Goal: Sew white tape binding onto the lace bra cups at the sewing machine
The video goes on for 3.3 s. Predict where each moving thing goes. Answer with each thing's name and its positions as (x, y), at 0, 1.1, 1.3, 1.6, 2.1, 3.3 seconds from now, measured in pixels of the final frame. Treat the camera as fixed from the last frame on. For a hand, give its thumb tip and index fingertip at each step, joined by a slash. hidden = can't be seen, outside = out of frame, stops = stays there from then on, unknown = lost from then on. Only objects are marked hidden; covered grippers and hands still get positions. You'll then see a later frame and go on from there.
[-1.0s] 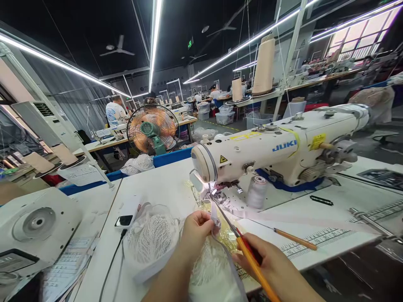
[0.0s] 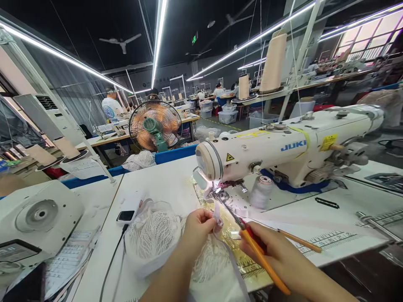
red and orange scissors: (247, 235) (234, 221) (241, 223) (227, 217) (224, 216) (252, 235)
right hand: (238, 245)/(252, 248) (225, 225)/(230, 225) (232, 226)/(238, 227) (226, 217)/(234, 220) (229, 223)/(231, 224) (250, 244)/(263, 243)

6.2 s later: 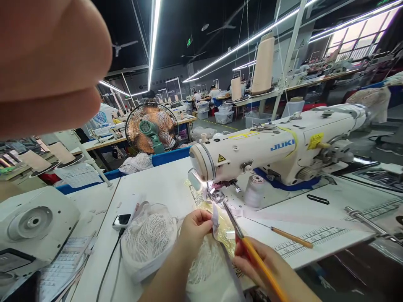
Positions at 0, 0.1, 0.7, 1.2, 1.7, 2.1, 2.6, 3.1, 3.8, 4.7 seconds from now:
red and orange scissors: hidden (239, 235) (229, 221) (220, 224) (230, 223) (226, 219) (226, 215) (223, 218) (220, 226) (227, 223)

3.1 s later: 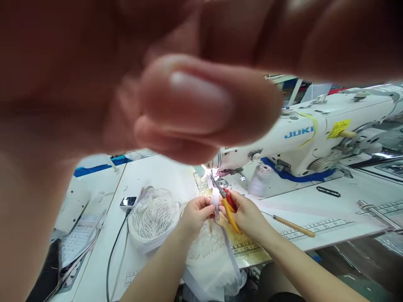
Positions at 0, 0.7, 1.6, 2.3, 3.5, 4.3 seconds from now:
red and orange scissors: (227, 203) (223, 210) (230, 208) (225, 204) (262, 254) hidden
left hand: (220, 206)/(217, 208) (218, 205)/(217, 206) (221, 213)/(218, 212) (213, 210)/(211, 209) (218, 203)/(216, 202) (216, 205)/(213, 200)
right hand: (222, 206)/(231, 208) (223, 212)/(233, 214) (222, 210)/(226, 211) (219, 206)/(229, 209) (257, 241)/(249, 270) unknown

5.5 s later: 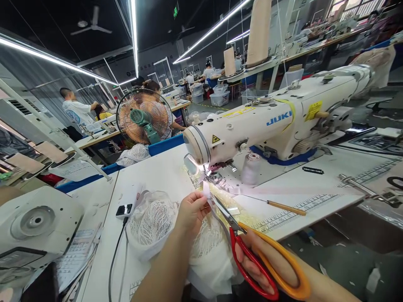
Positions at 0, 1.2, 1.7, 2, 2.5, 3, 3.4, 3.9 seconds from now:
red and orange scissors: (247, 242) (245, 243) (256, 239) (272, 208) (287, 177) stops
left hand: (208, 197)/(205, 199) (209, 199)/(206, 202) (211, 198)/(205, 200) (208, 198)/(204, 198) (210, 202)/(207, 198) (212, 202)/(211, 204) (210, 202)/(210, 205) (212, 207)/(212, 209)
right hand: (243, 228)/(238, 259) (242, 233)/(239, 263) (248, 233)/(245, 253) unknown

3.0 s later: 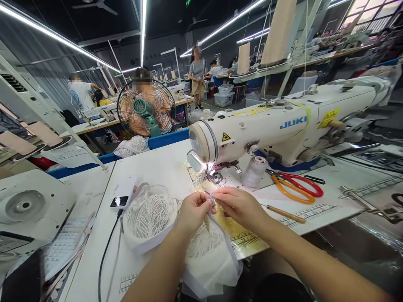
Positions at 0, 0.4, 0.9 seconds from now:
right hand: (218, 201)/(212, 201) (216, 201)/(211, 201) (217, 205)/(216, 210)

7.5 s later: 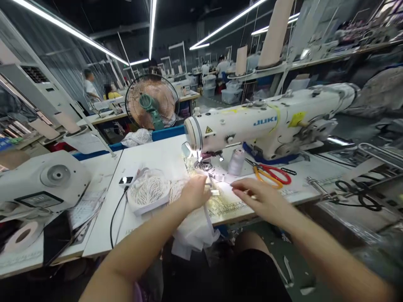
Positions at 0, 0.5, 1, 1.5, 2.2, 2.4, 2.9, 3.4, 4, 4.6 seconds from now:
white lace bra piece with tape binding: (191, 220) (182, 209) (181, 209) (184, 210) stops
left hand: (211, 194)/(210, 186) (190, 180)/(189, 184) (190, 179)/(189, 184) (190, 183)/(189, 187) (191, 180)/(189, 185) (190, 180)/(188, 185) (190, 181)/(189, 185) (190, 182)/(187, 187) stops
right hand: (236, 192)/(231, 190) (191, 176)/(186, 175) (193, 181)/(187, 179) (194, 180)/(192, 183) (195, 179)/(196, 184) (197, 176)/(198, 182) (195, 180)/(193, 183) (192, 180)/(190, 183) (193, 181)/(193, 186) (191, 181)/(192, 182)

